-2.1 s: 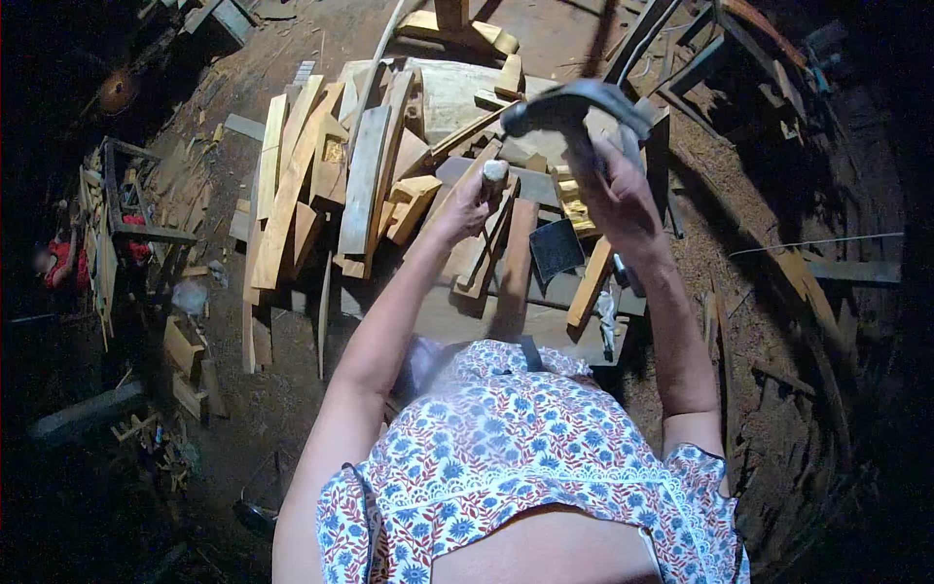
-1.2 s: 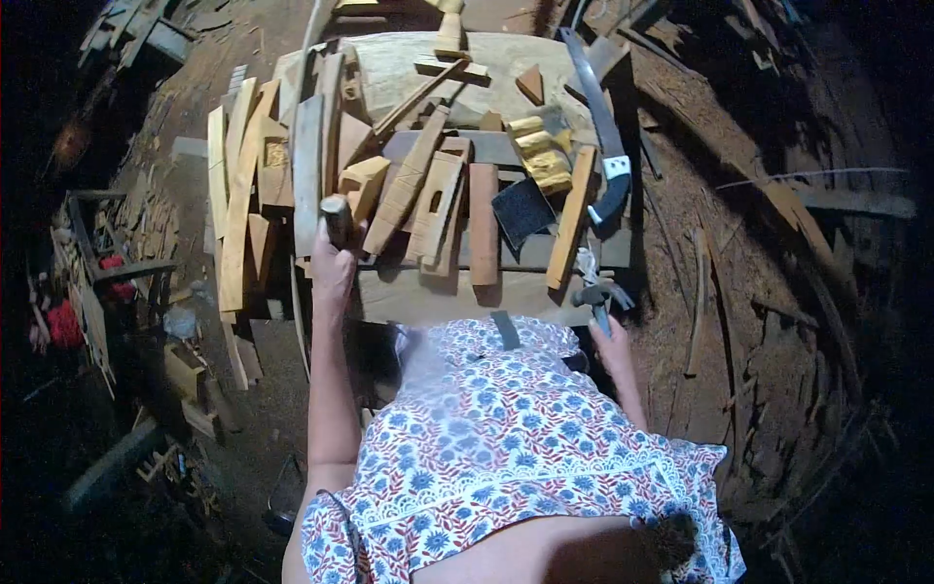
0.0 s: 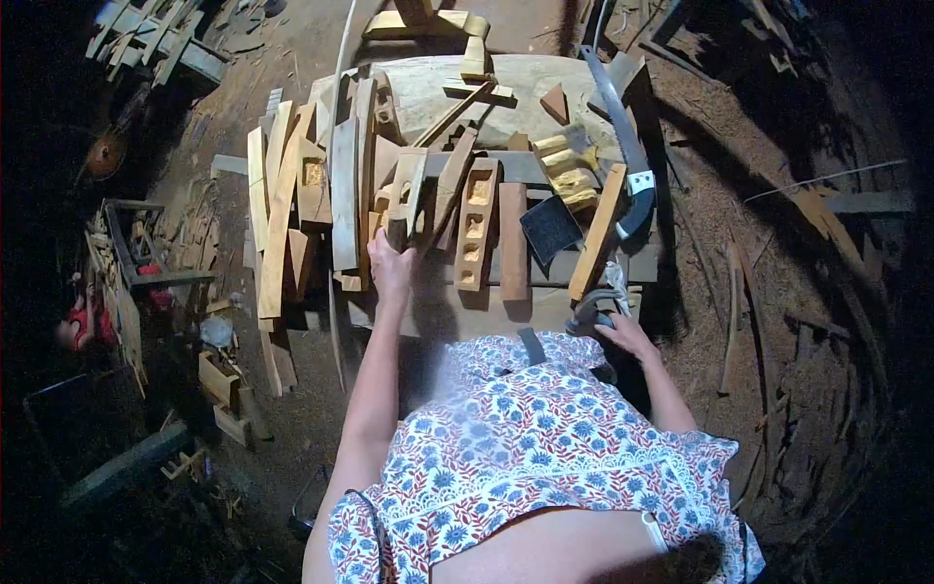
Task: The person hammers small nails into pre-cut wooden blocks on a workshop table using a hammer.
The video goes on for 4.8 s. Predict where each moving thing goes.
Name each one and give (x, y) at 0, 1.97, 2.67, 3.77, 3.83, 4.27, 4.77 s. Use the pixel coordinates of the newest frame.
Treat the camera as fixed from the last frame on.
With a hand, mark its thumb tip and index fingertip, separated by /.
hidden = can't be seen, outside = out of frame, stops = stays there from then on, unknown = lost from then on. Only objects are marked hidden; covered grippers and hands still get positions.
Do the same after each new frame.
claw hammer: (595, 310) (594, 258) (559, 351) (576, 344) (577, 344) hidden hidden
wooden-handled chisel: (395, 228) (504, 225) (489, 285) (409, 210) (407, 209) (388, 196) (423, 194)
pale slotted wooden block: (407, 191) (388, 207) stops
left hand: (409, 251)/(384, 230) (505, 234)/(510, 206) (492, 299)/(505, 283) (435, 210)/(427, 196) (434, 212)/(428, 195) (384, 183)/(401, 180) (440, 195)/(436, 188)
right hand: (597, 327)/(607, 326) (543, 288)/(553, 264) (554, 365)/(562, 354) (546, 384)/(553, 366) (547, 379)/(555, 367) unknown

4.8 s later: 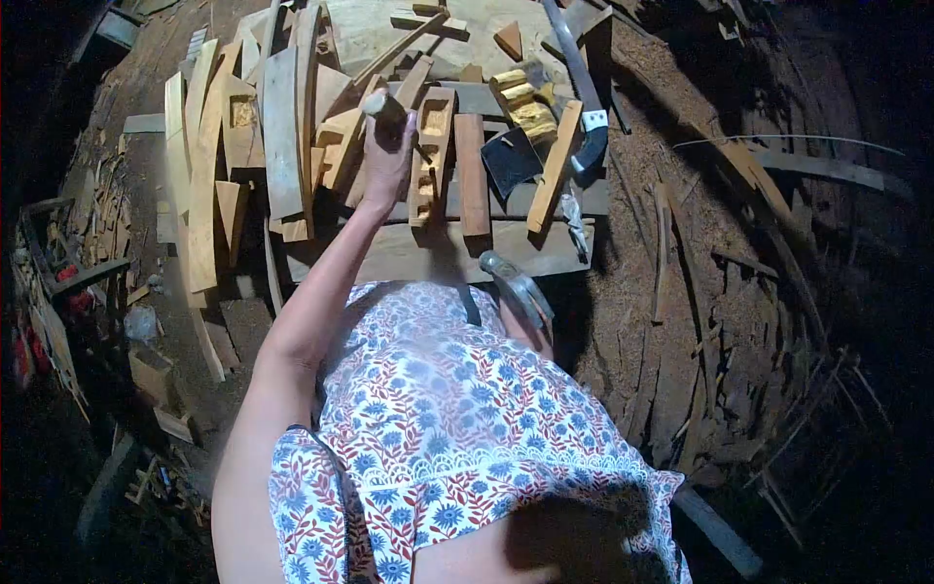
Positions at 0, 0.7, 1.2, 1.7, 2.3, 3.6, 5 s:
claw hammer: hidden (515, 199) (510, 185) (515, 183) (580, 216) (525, 202) (524, 204)
wooden-handled chisel: (390, 120) (462, 149) (457, 152) (459, 158) (468, 175) stops
left hand: (411, 120)/(403, 113) (461, 165)/(467, 142) (457, 169)/(461, 139) (460, 174)/(464, 150) (464, 184)/(471, 161) (459, 181)/(466, 156) (458, 188)/(460, 164)

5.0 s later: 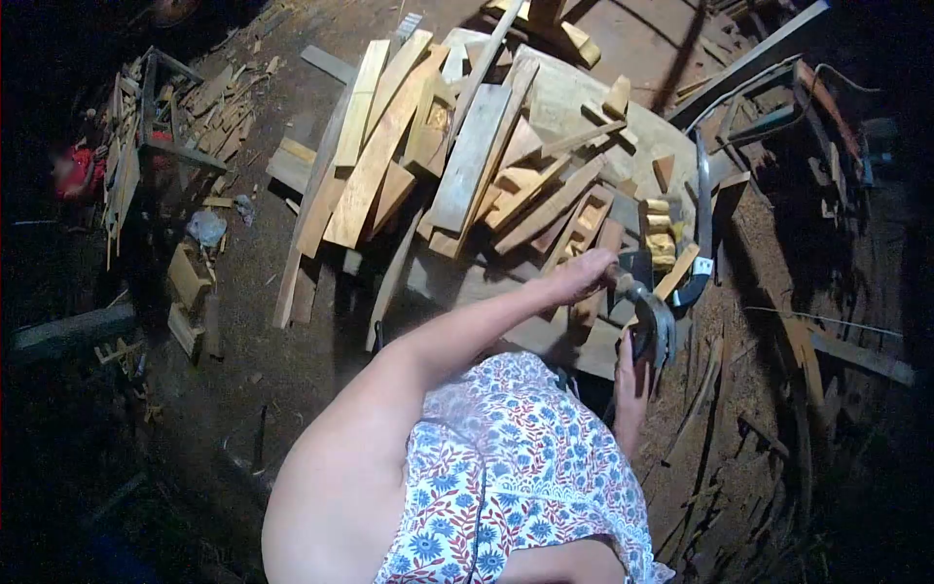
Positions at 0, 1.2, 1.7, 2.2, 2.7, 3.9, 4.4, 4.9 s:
claw hammer: (647, 317) (688, 362) (687, 332) (645, 345) (630, 370) (699, 344) (672, 319) (683, 306)
wooden-handled chisel: (609, 274) (630, 285) (626, 277) (610, 291) (602, 301) (622, 235) (621, 247) (608, 261)
left hand: (602, 282)/(612, 265) (621, 290)/(633, 276) (619, 282)/(628, 267) (599, 299)/(620, 278) (598, 303)/(613, 295) (615, 254)/(627, 231) (619, 265)/(628, 244) (608, 270)/(616, 253)
right hand: (620, 358)/(634, 341) (660, 369)/(664, 359) (637, 350)/(659, 328) (626, 359)/(637, 348) (636, 370)/(644, 363) (666, 352)/(673, 345) (644, 340)/(652, 320) (644, 324)/(653, 310)

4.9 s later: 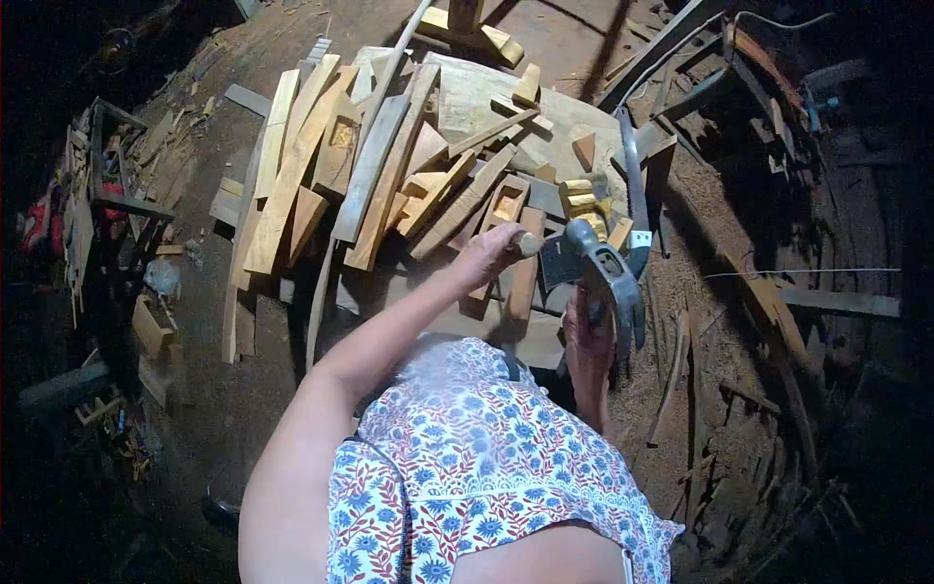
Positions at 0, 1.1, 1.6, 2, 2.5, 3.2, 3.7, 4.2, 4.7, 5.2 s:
claw hammer: (603, 277) (591, 304) (597, 306) (578, 273) (562, 257) (586, 311) (584, 356) (582, 323) (598, 261) (612, 258)
wooden-handled chisel: (518, 247) (506, 212) (524, 217) (531, 226) (515, 229) (482, 206) (513, 207) (538, 212) (542, 222) (540, 222)
left hand: (520, 256)/(525, 237) (506, 226)/(517, 206) (518, 207)/(531, 218) (521, 238)/(530, 221) (510, 245)/(523, 221) (483, 203)/(498, 206) (519, 224)/(519, 201) (555, 232)/(543, 205) (558, 240)/(548, 220) (552, 237)/(538, 215)
right hand: (561, 304)/(570, 288) (564, 322)/(576, 312) (572, 320)/(571, 324) (559, 295)/(568, 276) (548, 284)/(552, 263) (562, 326)/(568, 316) (566, 367)/(561, 381) (553, 368)/(562, 362) (587, 320)/(580, 302) (589, 312)/(580, 310)

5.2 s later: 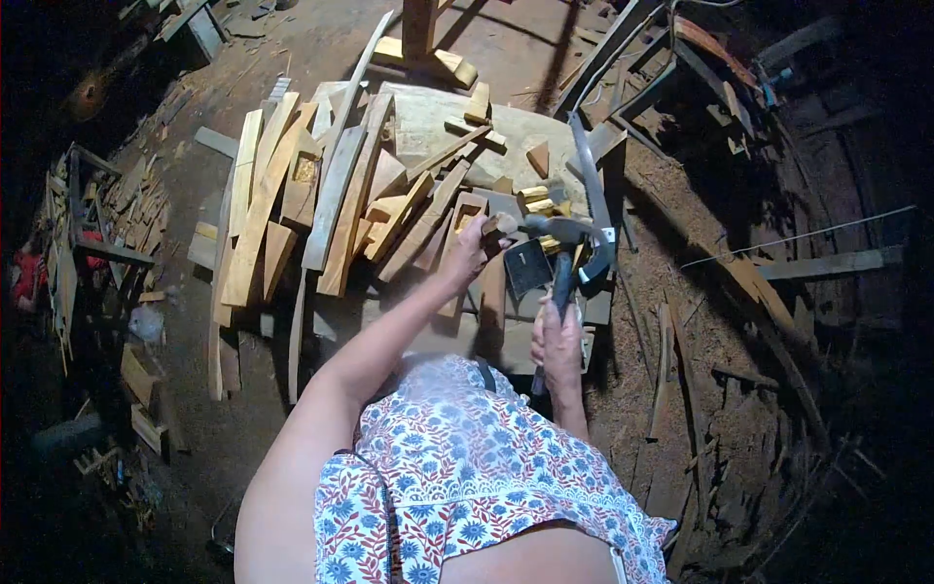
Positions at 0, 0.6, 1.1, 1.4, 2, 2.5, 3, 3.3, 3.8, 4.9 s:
claw hammer: (565, 251) (589, 311) (602, 291) (559, 248) (580, 280) (579, 301) (517, 261) (524, 262) (518, 284) (563, 276)
wooden-handled chisel: (495, 229) (463, 193) (493, 213) (509, 228) (470, 214) (444, 233) (464, 240) (471, 245) (451, 247) (480, 240)
left hand: (508, 242)/(492, 223) (486, 197)/(467, 186) (504, 228)/(498, 206) (514, 246)/(515, 223) (481, 222)/(476, 209) (469, 236)/(451, 226) (485, 250)/(468, 229) (485, 252)/(468, 231) (464, 247)/(453, 232) (480, 258)/(492, 235)
right hand: (549, 305)/(542, 306) (570, 352)/(560, 353) (574, 336)/(567, 335) (546, 296)/(542, 306) (558, 323)/(554, 333) (558, 344)/(552, 348) (512, 318)/(518, 309) (514, 314)/(521, 304) (511, 338)/(517, 326) (534, 329)/(539, 325)

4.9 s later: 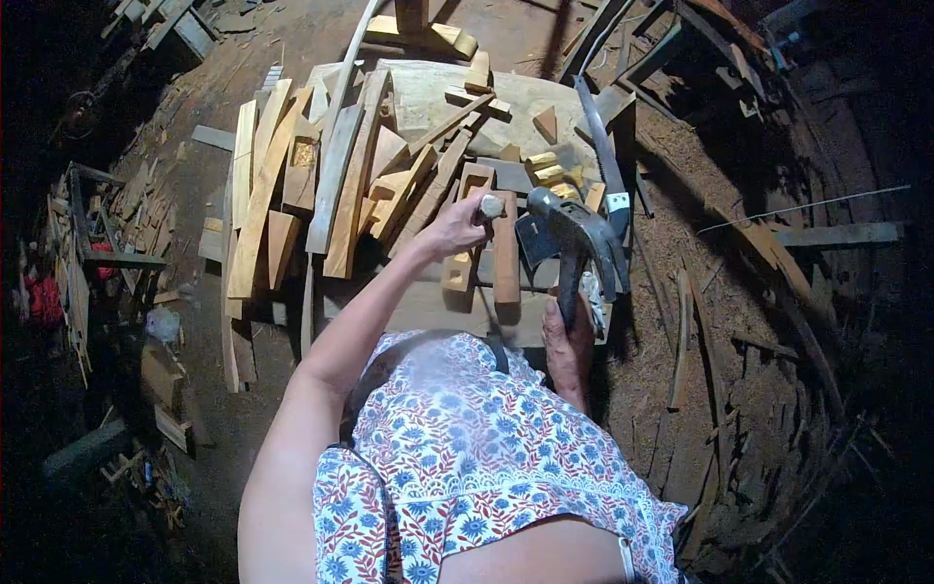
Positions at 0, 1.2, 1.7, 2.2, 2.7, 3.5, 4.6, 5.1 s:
claw hammer: (575, 245) (569, 244) (546, 235) (530, 247) (531, 285) (595, 317) (580, 335) (578, 328)
wooden-handled chisel: (486, 212) (483, 207) (485, 211) (482, 223) (474, 261) (446, 219) (499, 241) (500, 253)
left hand: (487, 231)/(499, 206) (479, 224)/(493, 194) (484, 227)/(496, 204) (482, 236)/(489, 216) (469, 272)/(486, 241) (463, 232)/(452, 213) (492, 255)/(496, 227) (491, 269)/(497, 240)
right hand: (547, 303)/(553, 299) (546, 298)/(551, 290) (534, 296)/(538, 286) (522, 308)/(526, 301) (522, 341)/(528, 337) (569, 338)/(577, 331) (555, 350)/(562, 340) (555, 359)/(557, 361)

